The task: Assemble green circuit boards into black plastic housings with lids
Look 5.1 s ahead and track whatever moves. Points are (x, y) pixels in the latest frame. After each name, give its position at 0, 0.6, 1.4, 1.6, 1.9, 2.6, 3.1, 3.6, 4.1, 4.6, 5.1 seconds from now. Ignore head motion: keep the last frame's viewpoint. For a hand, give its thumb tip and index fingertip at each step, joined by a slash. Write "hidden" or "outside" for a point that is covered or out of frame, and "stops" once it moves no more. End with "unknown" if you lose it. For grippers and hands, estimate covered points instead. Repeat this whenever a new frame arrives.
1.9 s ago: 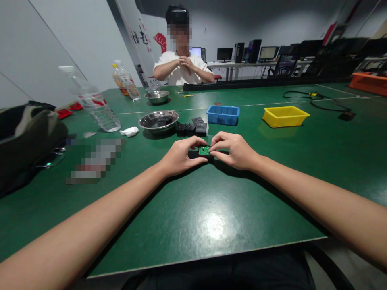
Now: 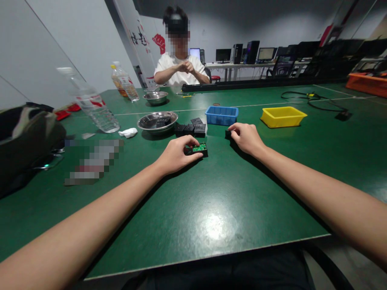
black plastic housing: (200, 151) (190, 135) (200, 149) (203, 154) (202, 153) (202, 153) (203, 154) (203, 154) (204, 154) (206, 153) (193, 136)
flat black plastic lid: (229, 135) (229, 138) (225, 136) (223, 136) (214, 138) (207, 142) (217, 141) (209, 149) (206, 148) (211, 137) (215, 133)
left hand: (203, 155)/(198, 149) (185, 130)/(187, 134) (203, 149)/(198, 145) (205, 156)/(202, 150) (205, 155)/(202, 143) (205, 151)/(203, 141) (203, 158)/(203, 149) (208, 157)/(207, 147) (206, 154)/(205, 145) (203, 158)/(200, 151) (190, 136)/(188, 137)
right hand: (232, 133)/(226, 132) (235, 134)/(227, 131) (231, 135)/(227, 130) (227, 136)/(227, 128) (220, 139)/(220, 131) (211, 145)/(210, 135) (214, 139)/(214, 132) (206, 152)/(207, 145) (209, 153)/(207, 149) (215, 142)/(214, 140) (217, 137)/(217, 136)

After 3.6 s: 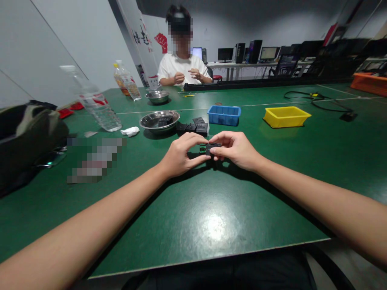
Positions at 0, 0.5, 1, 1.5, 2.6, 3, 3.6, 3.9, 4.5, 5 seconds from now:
black plastic housing: (205, 154) (206, 154) (208, 153) (195, 135) (208, 158) stops
flat black plastic lid: (212, 148) (208, 147) (214, 136) (218, 132) (209, 149) stops
left hand: (210, 157)/(209, 146) (208, 153)/(207, 145) (206, 158)/(202, 151) (193, 135)/(190, 136) (209, 162)/(203, 151) (208, 157)/(206, 147) (206, 155)/(205, 150) stops
right hand: (208, 152)/(210, 145) (212, 153)/(210, 149) (218, 141)/(216, 139) (220, 137)/(219, 135) (213, 152)/(212, 151) (212, 154)/(210, 153) (215, 150)/(211, 149) (218, 148)/(214, 145) (216, 153)/(215, 149) (216, 153)/(215, 150)

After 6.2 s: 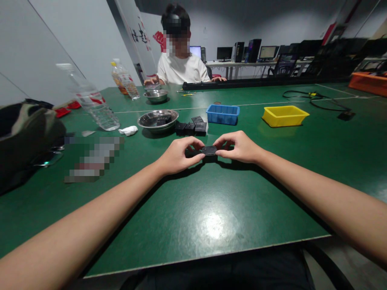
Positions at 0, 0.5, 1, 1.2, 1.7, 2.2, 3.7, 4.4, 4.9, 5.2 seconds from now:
black plastic housing: (209, 155) (209, 155) (209, 156) (210, 156) (212, 156) (210, 156) (209, 150) (217, 133) (206, 130) (206, 130)
flat black plastic lid: (209, 150) (209, 150) (209, 151) (210, 151) (211, 151) (210, 150) (209, 144) (217, 128) (208, 126) (208, 126)
left hand: (204, 156)/(203, 150) (204, 156)/(204, 150) (204, 156)/(203, 149) (204, 156)/(203, 149) (206, 158)/(206, 156) (205, 157)/(206, 157) (202, 151)/(202, 150) (201, 154)/(201, 157) stops
right hand: (215, 153)/(213, 150) (215, 154)/(214, 150) (215, 155)/(214, 150) (216, 152)/(216, 148) (216, 152)/(215, 154) (214, 155)/(214, 154) (214, 152)/(211, 148) (219, 140)/(216, 131) (208, 120)/(206, 118) (179, 110)/(178, 109)

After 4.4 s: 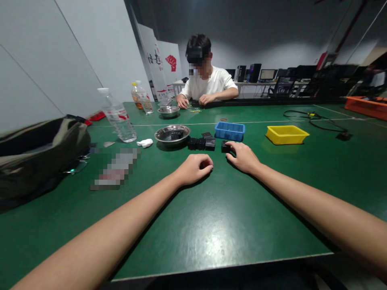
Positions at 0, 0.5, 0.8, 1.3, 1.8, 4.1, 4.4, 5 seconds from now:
black plastic housing: (226, 148) (219, 144) stops
flat black plastic lid: (226, 143) (219, 140) stops
steel bowl of black housings: (172, 135) (172, 135) (172, 135) (172, 132) (212, 174) (174, 134) (178, 132) (176, 130)
right hand: (227, 154)/(224, 146) (219, 136)/(216, 134) (192, 126)/(191, 125) (186, 130)/(181, 126) (206, 152)/(202, 153) (186, 133)/(176, 125) (180, 132)/(183, 134) (230, 123)/(231, 125)

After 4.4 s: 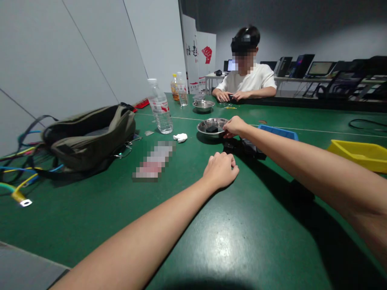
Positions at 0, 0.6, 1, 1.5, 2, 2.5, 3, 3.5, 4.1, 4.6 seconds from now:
green circuit board with blue component: hidden hidden hidden (276, 122) (267, 186) stops
blue plastic tray: (279, 135) (277, 135) (276, 135) (276, 135) (276, 135) (280, 135) (290, 135) stops
yellow plastic tray: (360, 155) (360, 155) (360, 155) (360, 155) (360, 155) (360, 155) (360, 155) (384, 152) (356, 161) (346, 176)
flat black plastic lid: hidden hidden hidden hidden hidden hidden hidden hidden (306, 171) (298, 185)
left hand: (235, 166)/(233, 168) (234, 164)/(231, 167) (234, 163)/(231, 167) (234, 164)/(231, 167) (245, 168)/(242, 168) (244, 168)/(242, 169) (246, 169)/(242, 171) (248, 170)/(242, 171) (274, 186)/(265, 159) (285, 202)/(274, 171)
right hand: (216, 130)/(219, 132) (276, 127)/(276, 129) (272, 139)/(270, 138) (276, 122)/(275, 125) (265, 188)/(264, 187) (287, 141)/(287, 138) (301, 146)/(300, 138) (341, 157)/(341, 160) (320, 195)/(313, 192) (306, 223)/(297, 193)

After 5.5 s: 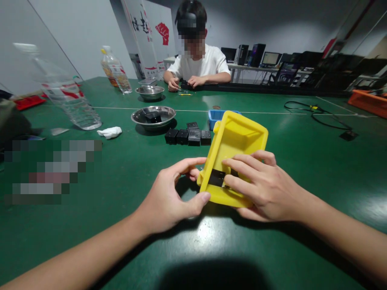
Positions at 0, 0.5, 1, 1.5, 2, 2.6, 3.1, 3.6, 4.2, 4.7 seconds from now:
black plastic housing: (236, 169) (236, 169) (236, 169) (236, 169) (236, 169) (236, 169) (225, 166) (229, 152) (228, 162) (224, 170)
green circuit board with blue component: (203, 175) (203, 175) (203, 175) (203, 175) (203, 175) (201, 167) (201, 163) (202, 165) (201, 170) (201, 171)
yellow plastic tray: (234, 160) (231, 157) (205, 137) (214, 142) (271, 120) (282, 128) stops
flat black plastic lid: (235, 172) (242, 180) (237, 173) (235, 218) stops
left hand: (209, 192)/(207, 162) (206, 180)/(202, 159) (187, 155)/(185, 150) (191, 159)/(190, 153) (208, 181)/(205, 163) (200, 171)/(201, 169) (199, 161)/(201, 161) (197, 166)/(202, 163) (195, 168)/(198, 167) (202, 176)/(202, 168)
right hand: (232, 205)/(225, 184) (238, 199)/(239, 191) (244, 178)/(240, 179) (239, 177)/(237, 151) (263, 136)/(269, 131) (259, 141)/(259, 135) (224, 173)/(218, 157) (234, 147)/(222, 155) (234, 173)/(235, 157) (226, 182)/(238, 175)

